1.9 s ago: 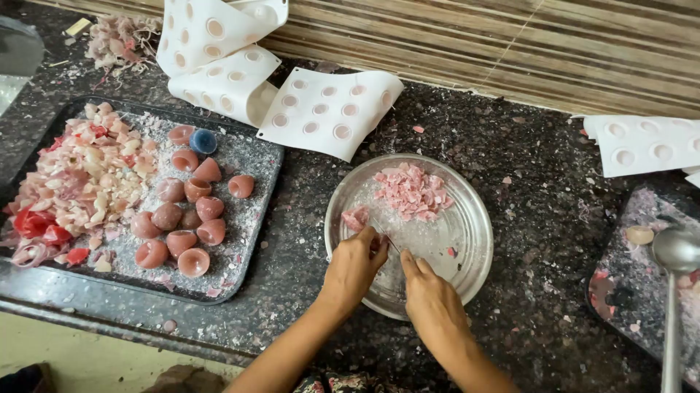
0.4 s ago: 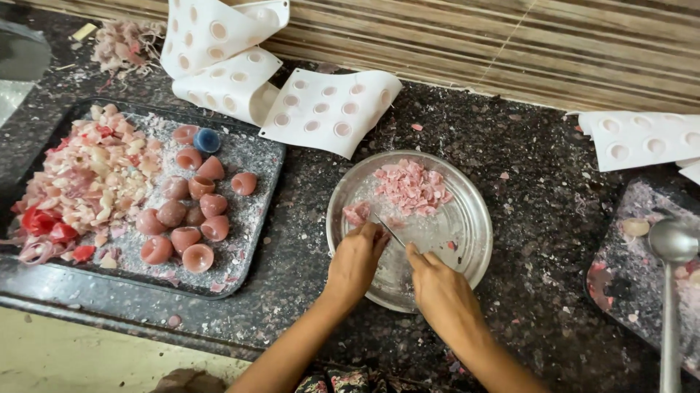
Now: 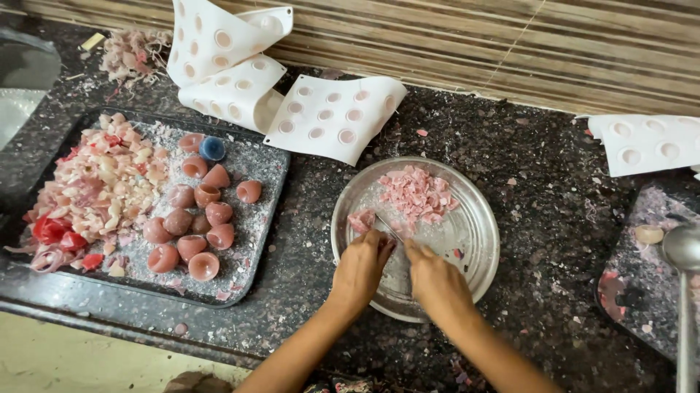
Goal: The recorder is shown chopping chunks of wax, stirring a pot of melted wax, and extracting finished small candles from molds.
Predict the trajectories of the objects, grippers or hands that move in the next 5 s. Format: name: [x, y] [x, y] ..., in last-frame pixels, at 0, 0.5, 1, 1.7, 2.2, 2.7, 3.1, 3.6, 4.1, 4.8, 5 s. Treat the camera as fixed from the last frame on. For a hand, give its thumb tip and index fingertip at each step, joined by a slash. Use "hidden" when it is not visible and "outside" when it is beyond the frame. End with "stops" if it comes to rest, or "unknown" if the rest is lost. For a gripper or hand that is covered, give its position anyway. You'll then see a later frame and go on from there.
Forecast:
knife with cream loop handle: [399, 239] [402, 252] [403, 246] [412, 258] [409, 249] [407, 253] [406, 252] [420, 263] [412, 261] [409, 253] [421, 237]
right hand: [416, 263]/[411, 243] [420, 281]/[413, 254] [423, 266]/[410, 241] [428, 283]/[422, 258] [422, 269]/[417, 246] [420, 283]/[415, 255] [418, 273]/[413, 249] [429, 283]/[424, 259] [426, 286]/[418, 263] [426, 272]/[416, 252] [444, 261]/[432, 238]

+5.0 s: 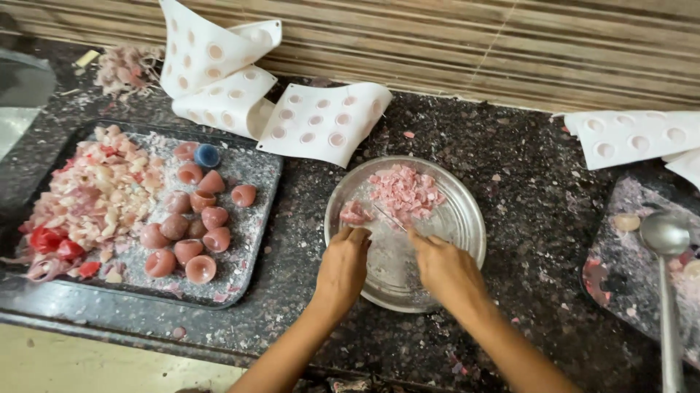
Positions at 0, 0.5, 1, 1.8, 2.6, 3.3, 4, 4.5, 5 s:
knife with cream loop handle: [402, 227] [402, 223] [387, 239] [372, 222] [383, 239] [368, 221] [384, 235] [378, 228] [378, 219]
large pink wax chunk: [353, 213] [350, 212] [356, 224] [360, 222] [356, 224] [357, 221] [355, 223] [359, 220] [364, 228]
left hand: [366, 242]/[365, 232] [356, 225]/[339, 207] [362, 233]/[350, 213] [373, 228]/[356, 218] [365, 233]/[354, 215] [368, 228]/[356, 211] [362, 224]/[356, 217] [363, 221]/[354, 209] [364, 228]/[359, 219]
right hand: [424, 249]/[413, 228] [419, 240]/[405, 222] [395, 249]/[398, 250] [386, 238]/[384, 230] [396, 261]/[394, 238] [386, 237]/[382, 229] [396, 253]/[398, 234] [385, 251]/[387, 229] [389, 241]/[387, 228]

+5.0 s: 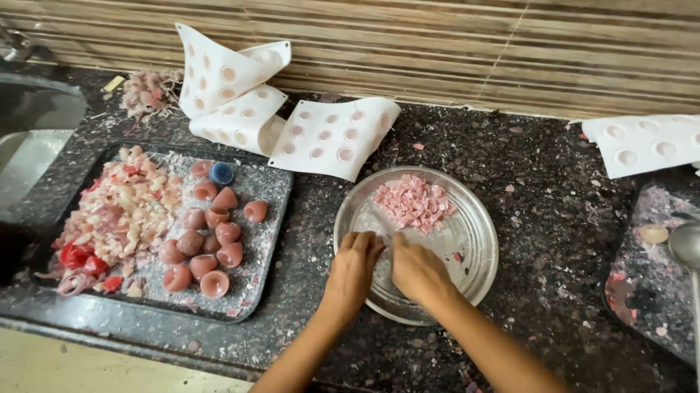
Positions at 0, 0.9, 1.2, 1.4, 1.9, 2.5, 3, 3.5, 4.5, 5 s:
knife with cream loop handle: [392, 235] [396, 254] [394, 254] [389, 251] [401, 246] [395, 259] [391, 245] [402, 247] [404, 240] [403, 248]
left hand: [377, 245]/[372, 236] [374, 255]/[366, 241] [373, 256]/[366, 240] [375, 255]/[367, 239] [375, 250]/[368, 241] [378, 253]/[371, 243] [369, 261]/[376, 236] [373, 248]/[365, 232] [366, 246]/[372, 225] [382, 247]/[369, 233]
right hand: [404, 257]/[402, 243] [407, 274]/[408, 253] [405, 281]/[406, 262] [410, 280]/[402, 253] [411, 277]/[413, 252] [412, 284]/[411, 259] [410, 264]/[404, 253] [418, 274]/[415, 252] [414, 272]/[416, 247] [412, 270]/[415, 264]

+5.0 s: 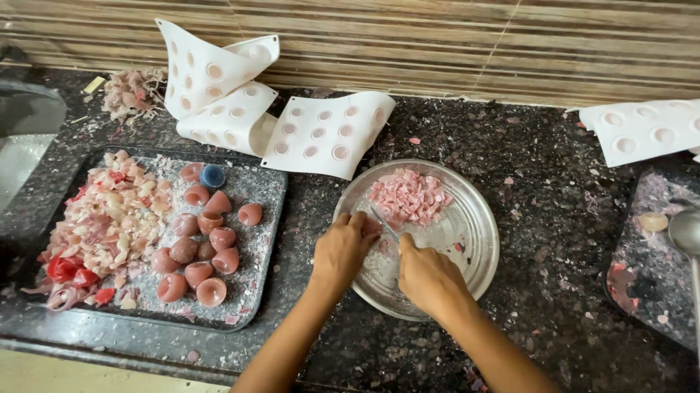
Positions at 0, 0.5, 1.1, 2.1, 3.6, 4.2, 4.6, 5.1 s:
knife with cream loop handle: [397, 236] [388, 232] [393, 235] [413, 240] [406, 221] [415, 243] [397, 238] [398, 217]
large pink wax chunk: [372, 228] [370, 226] [371, 230] [372, 259] [367, 246] [376, 244] [377, 247] [376, 252]
left hand: [376, 235]/[363, 222] [378, 233]/[357, 229] [376, 233]/[359, 232] [378, 275]/[366, 249] [371, 250]/[359, 223] [383, 257]/[377, 221] [376, 253]/[377, 226] [370, 251]/[376, 226]
right hand: [407, 257]/[410, 251] [411, 259]/[402, 229] [409, 256]/[404, 245] [449, 257]/[416, 233] [434, 241]/[407, 220] [445, 246]/[417, 238] [418, 232]/[423, 238] [400, 231]/[399, 226]

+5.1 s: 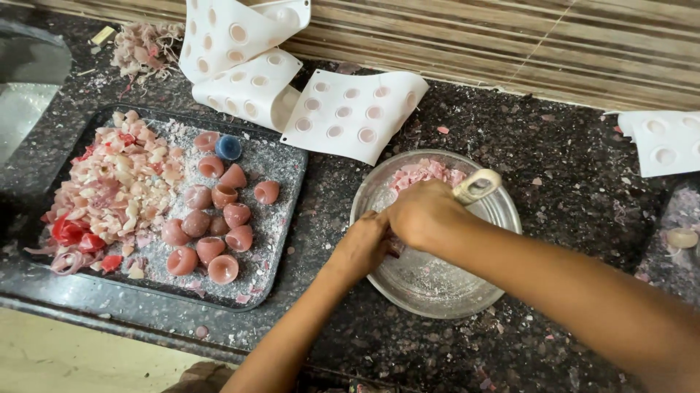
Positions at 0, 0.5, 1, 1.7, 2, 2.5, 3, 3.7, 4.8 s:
knife with cream loop handle: [421, 213] [422, 222] [424, 254] [430, 269] [429, 231] [428, 262] [412, 246] [412, 231] [418, 253]
large pink wax chunk: [394, 246] [395, 244] [397, 243] [363, 220] [372, 238] [393, 251] stops
left hand: [387, 244]/[396, 220] [387, 242]/[387, 235] [399, 247]/[406, 222] [366, 216]/[364, 204] [373, 244]/[378, 225] [396, 257]/[384, 247] [395, 258]/[388, 249] [393, 255]/[382, 247] [397, 252]/[388, 248]
right hand: [422, 227]/[420, 221] [418, 240]/[423, 236] [456, 271]/[424, 254] [458, 282]/[432, 267] [452, 248]/[426, 232] [453, 275]/[435, 256] [439, 247]/[440, 254] [424, 248]/[428, 242] [453, 256]/[443, 260]

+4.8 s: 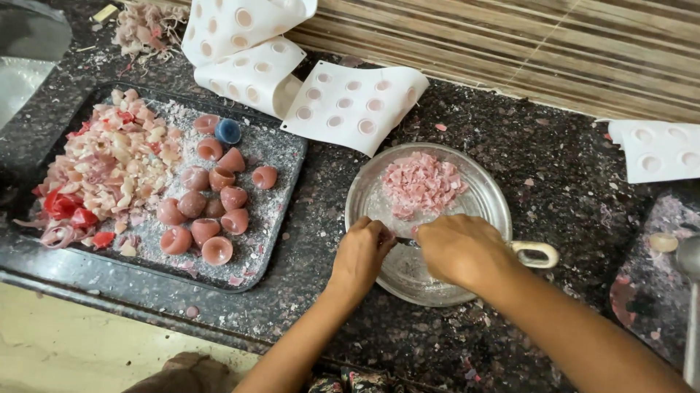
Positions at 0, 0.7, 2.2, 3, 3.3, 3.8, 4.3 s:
knife with cream loop handle: [413, 242] [410, 236] [401, 236] [401, 237] [398, 237] [400, 228] [396, 237]
large pink wax chunk: [389, 238] [388, 233] [385, 233] [382, 229] stops
left hand: [392, 241]/[384, 237] [391, 241]/[381, 236] [389, 240]/[382, 234] [385, 237]/[381, 227] [384, 235]/[374, 219] [387, 234]/[363, 196] [386, 229]/[369, 199]
right hand: [447, 247]/[437, 250] [443, 236]/[445, 245] [420, 262]/[409, 233] [420, 261]/[407, 233] [420, 262]/[407, 236] [420, 251]/[411, 230] [422, 268]/[404, 233]

